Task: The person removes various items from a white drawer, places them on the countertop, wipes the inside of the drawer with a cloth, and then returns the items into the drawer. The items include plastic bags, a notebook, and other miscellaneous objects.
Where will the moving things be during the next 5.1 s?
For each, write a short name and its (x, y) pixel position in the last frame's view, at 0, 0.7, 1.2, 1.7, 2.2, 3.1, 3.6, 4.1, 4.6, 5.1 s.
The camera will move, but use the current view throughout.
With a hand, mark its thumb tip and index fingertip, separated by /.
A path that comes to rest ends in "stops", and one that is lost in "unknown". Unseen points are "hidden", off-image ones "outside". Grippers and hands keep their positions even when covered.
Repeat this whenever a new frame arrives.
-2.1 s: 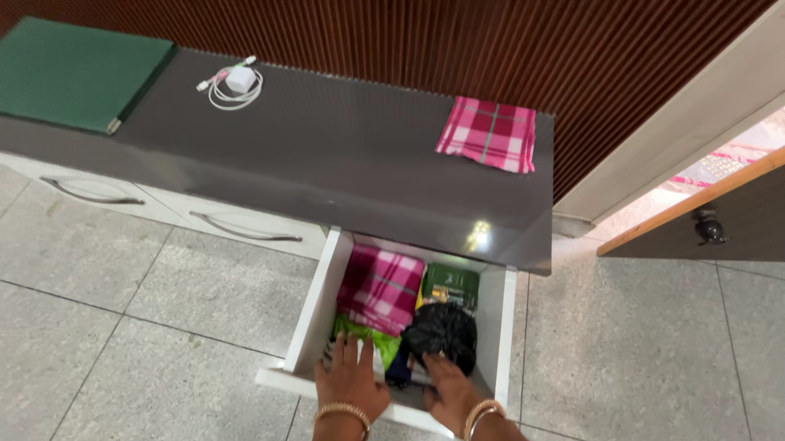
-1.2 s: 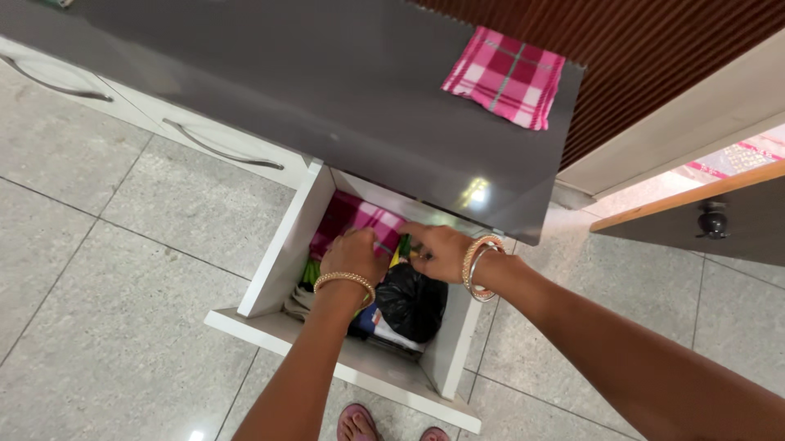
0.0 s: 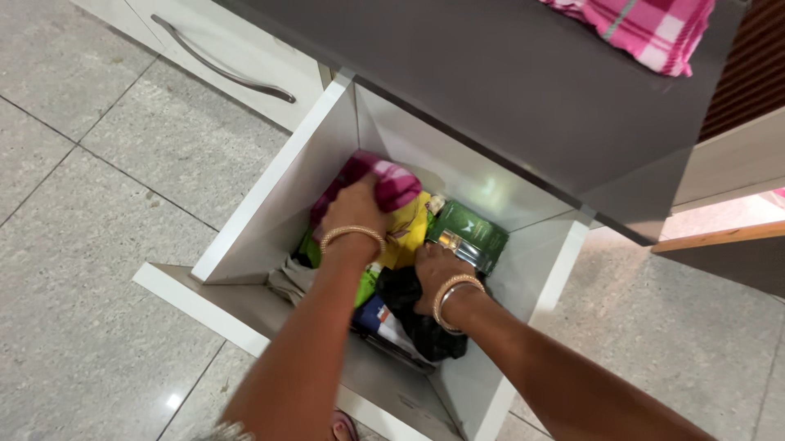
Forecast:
thick folded pink plaid towel: (372, 187) outside outside outside stops
black plastic bag: (421, 312) outside outside outside stops
folded yellow printed bag: (405, 230) (405, 230) (405, 230) (405, 230) (374, 181) (381, 200) (424, 209) (546, 215) outside outside
lime green bag with black handles: (337, 269) (337, 269) (337, 269) (337, 269) (317, 214) (328, 248) (334, 268) (435, 268) outside outside
white paper napkins: (290, 281) (290, 281) (290, 281) (290, 281) (290, 281) (295, 298) (158, 381) hidden hidden hidden
left hand: (387, 220)/(377, 184) outside outside (359, 139)/(365, 134) (355, 217)/(354, 182) (331, 281)/(333, 252) (297, 277)/(300, 213) outside outside outside
right hand: (417, 309)/(425, 257) (619, 8)/outside outside (377, 225)/(379, 224) (377, 223)/(395, 254) (375, 241)/(386, 247) (395, 246)/(387, 246) (536, 281)/(501, 269) (589, 28)/(549, 42) outside

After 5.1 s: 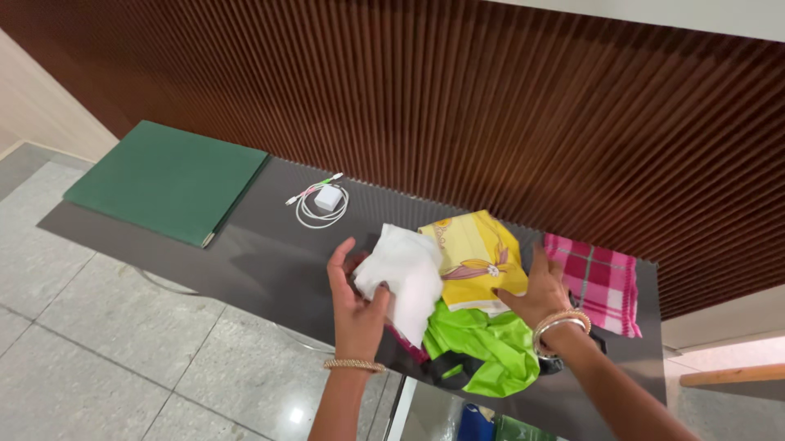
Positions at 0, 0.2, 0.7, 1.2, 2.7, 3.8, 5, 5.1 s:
lime green bag with black handles: (481, 347) (475, 317) stops
white paper napkins: (402, 279) (438, 265) (489, 326) (492, 434) outside (418, 292) (373, 243) (368, 241)
left hand: (385, 286)/(352, 239) (430, 298)/(398, 239) (494, 375)/(475, 312) (428, 418)/(428, 406) outside (451, 347)/(446, 329) (343, 222)/(342, 194) (342, 220)/(343, 193)
right hand: (498, 289)/(541, 242) (484, 279)/(478, 267) (496, 311)/(480, 302) (498, 417)/(475, 384) outside/(496, 413) (464, 288)/(445, 278) (395, 252)/(408, 218) (392, 252)/(401, 220)

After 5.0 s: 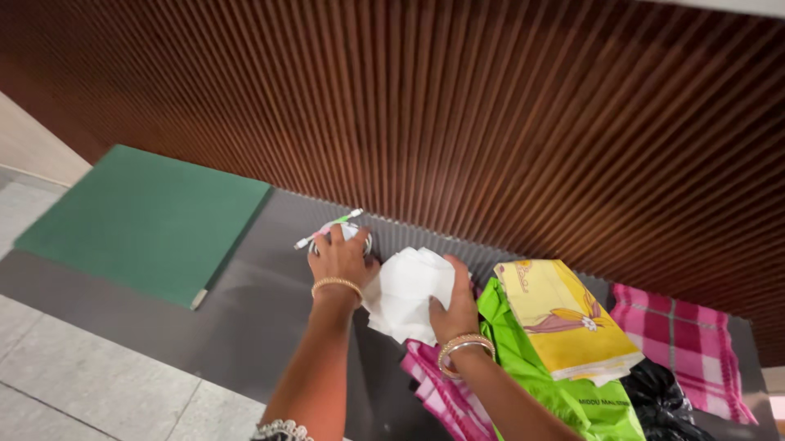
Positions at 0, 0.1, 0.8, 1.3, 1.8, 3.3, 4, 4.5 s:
white paper napkins: (411, 294) (405, 293) (403, 272) (373, 277) stops
white charger with cable: (340, 235) (335, 236) (355, 261) stops
left hand: (369, 264)/(366, 230) (367, 262)/(367, 228) (424, 299)/(422, 262) (430, 345)/(442, 338) outside outside outside outside
right hand: (434, 298)/(449, 256) (431, 298)/(440, 260) (439, 299)/(448, 257) (506, 393)/(484, 387) outside outside outside outside

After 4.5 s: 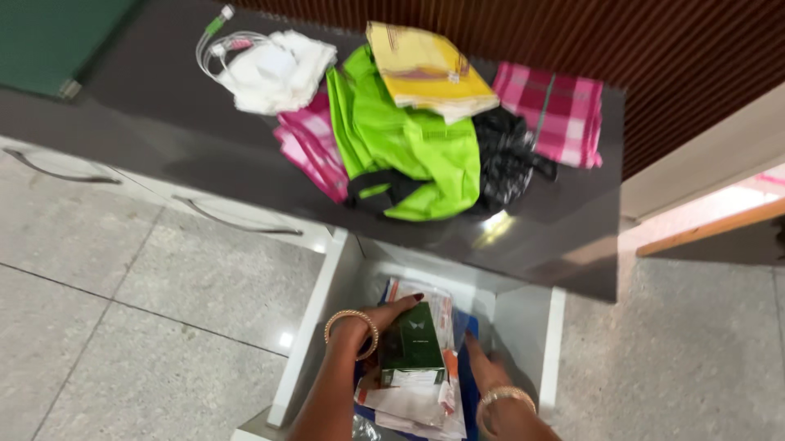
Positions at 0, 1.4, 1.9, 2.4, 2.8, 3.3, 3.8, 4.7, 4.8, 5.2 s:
blue notebook with stack of papers: (420, 365) (357, 95) (345, 93) (342, 69) stops
small dark green box: (412, 345) (304, 106) (285, 117) (266, 81) stops
black-handled knife: hidden hidden hidden (388, 407) (388, 407) (388, 407) (408, 365) (397, 381) (403, 379) (408, 382)
small cream crumpled wad: (401, 298) (401, 298) (401, 298) (401, 298) (401, 298) (401, 298) (412, 305) (429, 316) (431, 320) (423, 314)
left hand: (421, 298)/(409, 315) (319, 82)/(295, 37) (265, 91)/(235, 83) (372, 188)/(378, 160) (411, 345)/(401, 338) (394, 362)/(386, 355) (399, 365)/(391, 359) (401, 383)/(389, 377) (401, 385)/(389, 378) (400, 403)/(388, 394)
right hand: (471, 333)/(488, 362) (388, 61)/(392, 15) (402, 107)/(406, 62) (408, 249)/(405, 229) (429, 346)/(429, 331) (419, 324)/(412, 309) (422, 303)/(386, 287) (429, 324)/(426, 318) (432, 328)/(428, 324) (436, 326)/(422, 321)

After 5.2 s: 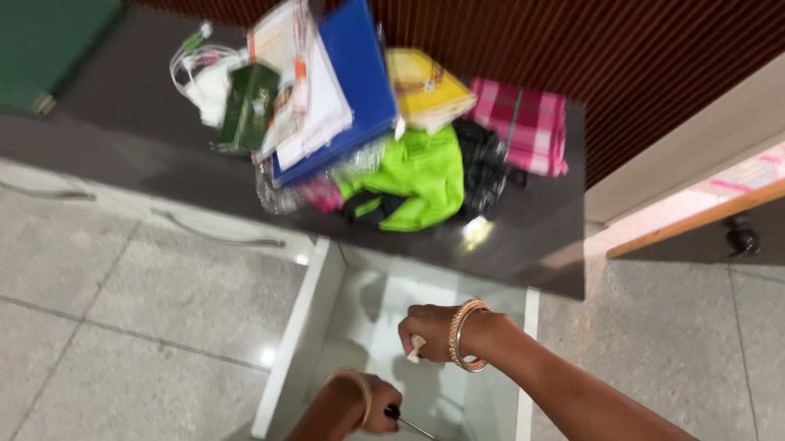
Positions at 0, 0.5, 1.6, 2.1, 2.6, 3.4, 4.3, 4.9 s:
thin pink plaid cloth: (521, 125) (521, 125) (523, 129) (580, 168) (519, 188) (342, 264) (370, 289) (393, 275)
black-handled knife: (402, 419) (364, 204) hidden (415, 178) stops
small cream crumpled wad: (416, 349) (488, 150) (423, 145) stops
left hand: (394, 439)/(380, 429) (362, 255)/(366, 209) (495, 153)/(464, 116) (554, 134)/(550, 112) (537, 191)/(498, 168) (357, 270)/(348, 274) (397, 287)/(374, 274) (423, 273)/(401, 255)
right hand: (428, 357)/(413, 353) (476, 174)/(466, 160) (538, 197)/(538, 143) (580, 158)/(582, 162) (563, 286)/(545, 230) (468, 297)/(452, 275) (459, 280)/(442, 258) (461, 283)/(441, 258)

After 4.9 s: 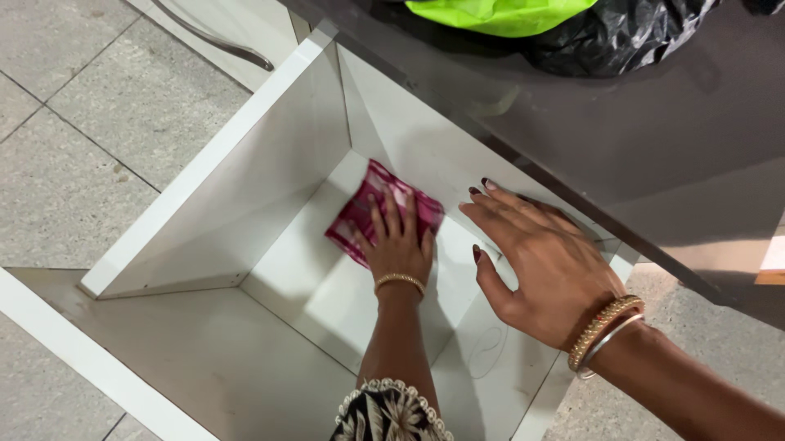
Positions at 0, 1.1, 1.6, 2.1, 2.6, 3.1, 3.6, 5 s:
thin pink plaid cloth: (385, 213) (397, 219) (421, 282) (351, 203) (400, 229) (429, 253) (354, 217) (394, 238)
left hand: (428, 229)/(409, 189) (446, 244)/(415, 193) (425, 325)/(456, 290) (383, 240)/(372, 185) (427, 259)/(432, 209) (456, 299)/(469, 248) (391, 252)/(375, 192) (427, 275)/(418, 220)
right hand: (484, 261)/(470, 204) (482, 271)/(464, 207) (506, 264)/(476, 202) (514, 280)/(475, 205) (492, 273)/(478, 193) (482, 279)/(474, 195) (485, 275)/(475, 205) (503, 278)/(486, 229)

